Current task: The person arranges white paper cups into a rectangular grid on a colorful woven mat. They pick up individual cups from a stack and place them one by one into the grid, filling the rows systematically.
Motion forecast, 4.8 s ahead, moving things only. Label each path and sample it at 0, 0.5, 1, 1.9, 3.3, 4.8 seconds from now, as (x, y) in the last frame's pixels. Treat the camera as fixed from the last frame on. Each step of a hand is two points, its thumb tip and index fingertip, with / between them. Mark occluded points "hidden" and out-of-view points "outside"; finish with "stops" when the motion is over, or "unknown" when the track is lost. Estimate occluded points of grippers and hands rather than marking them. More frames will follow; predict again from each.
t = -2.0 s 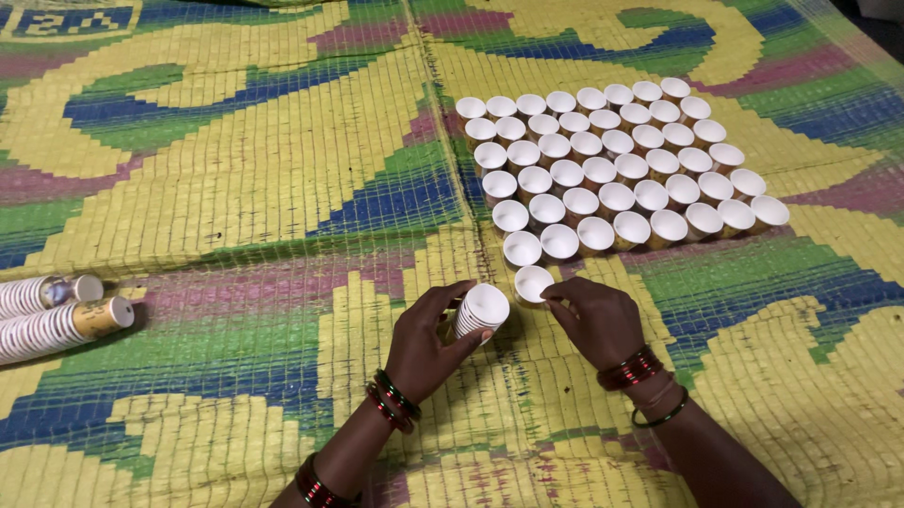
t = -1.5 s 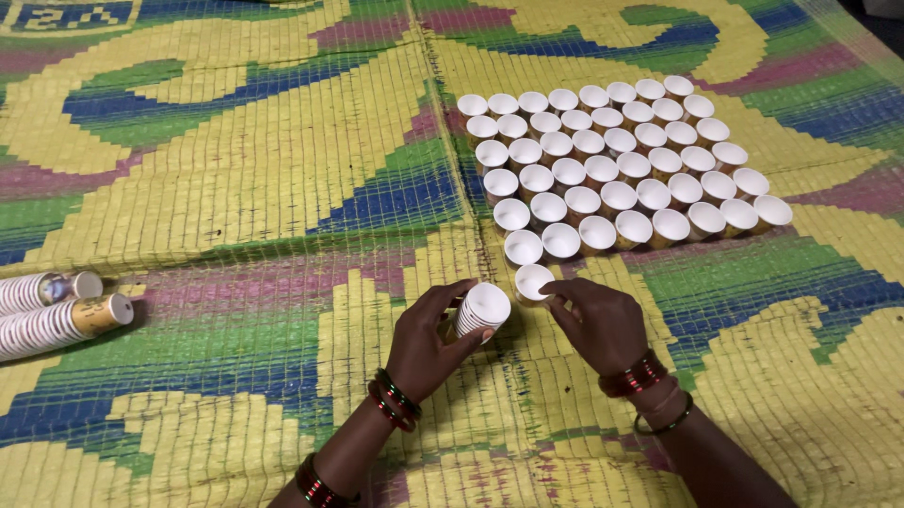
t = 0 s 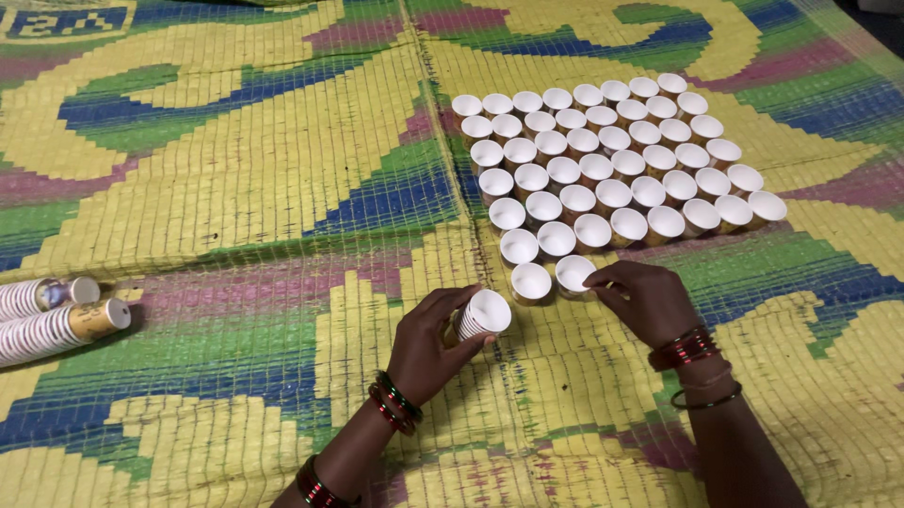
right hand: (596, 293)/(592, 281) (592, 291)/(588, 279) (589, 292)/(587, 279) (562, 301)/(561, 284) (630, 283)/(628, 274) (619, 276)/(614, 264)

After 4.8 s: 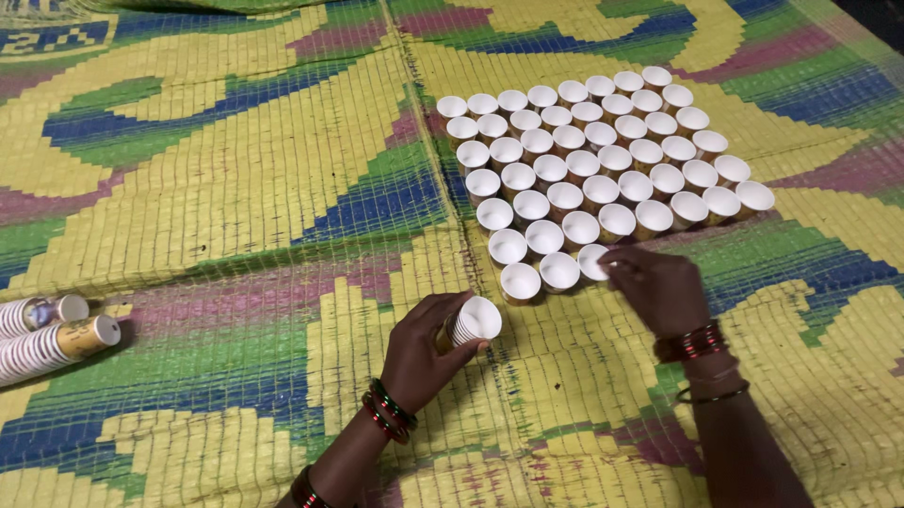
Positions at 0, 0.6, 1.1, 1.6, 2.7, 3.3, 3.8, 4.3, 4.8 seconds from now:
white paper cup: hidden hidden (511, 290) (652, 239) (631, 251) stops
right hand: (609, 271)/(603, 259) (502, 345)/(497, 333) (540, 310)/(540, 302) (676, 252)/(678, 243) (647, 265)/(646, 259) (643, 268)/(643, 259) (643, 264)/(645, 257) (653, 256)/(653, 249) (601, 316)/(587, 292)

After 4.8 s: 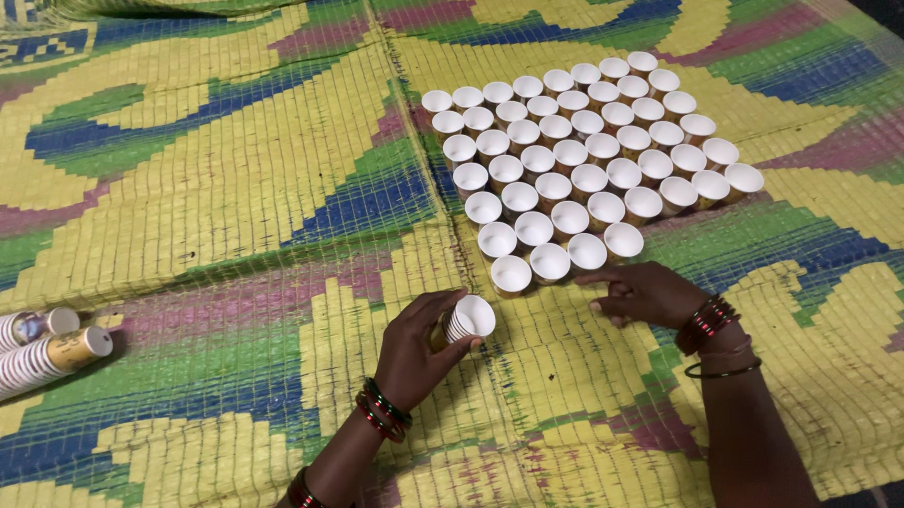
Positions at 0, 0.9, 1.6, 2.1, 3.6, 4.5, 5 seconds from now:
white paper cup: hidden hidden hidden hidden (552, 245) (661, 233) (659, 234)
right hand: (593, 308)/(580, 285) (595, 306)/(586, 276) (593, 305)/(589, 267) (584, 317)/(581, 313) (583, 267)/(581, 254) (667, 252)/(673, 244) (663, 255)/(671, 248)

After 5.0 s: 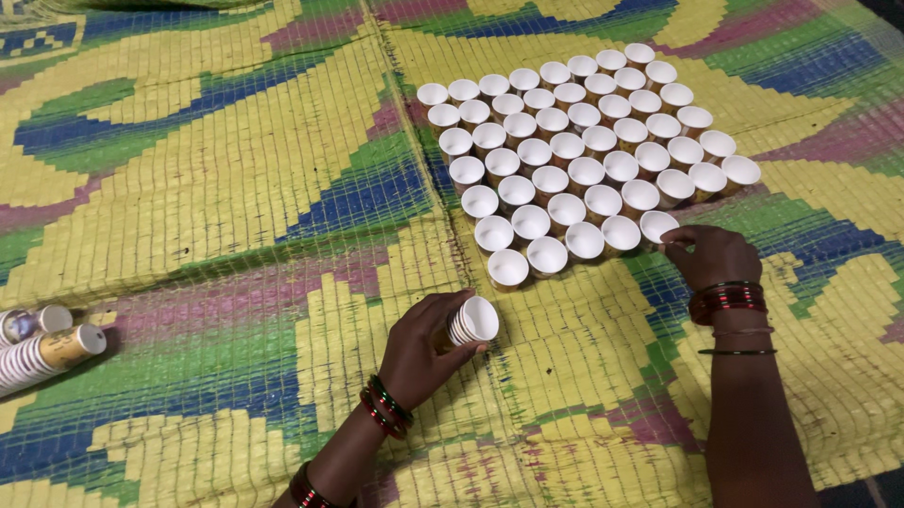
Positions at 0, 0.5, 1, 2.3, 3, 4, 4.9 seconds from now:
white paper cup: hidden hidden hidden (724, 200) (693, 219) stops
right hand: (662, 249)/(669, 242) (664, 246)/(672, 233) (513, 325)/(505, 306) (749, 215)/(748, 211) (705, 234)/(706, 226) (700, 235)/(705, 225) (639, 230)/(638, 215)

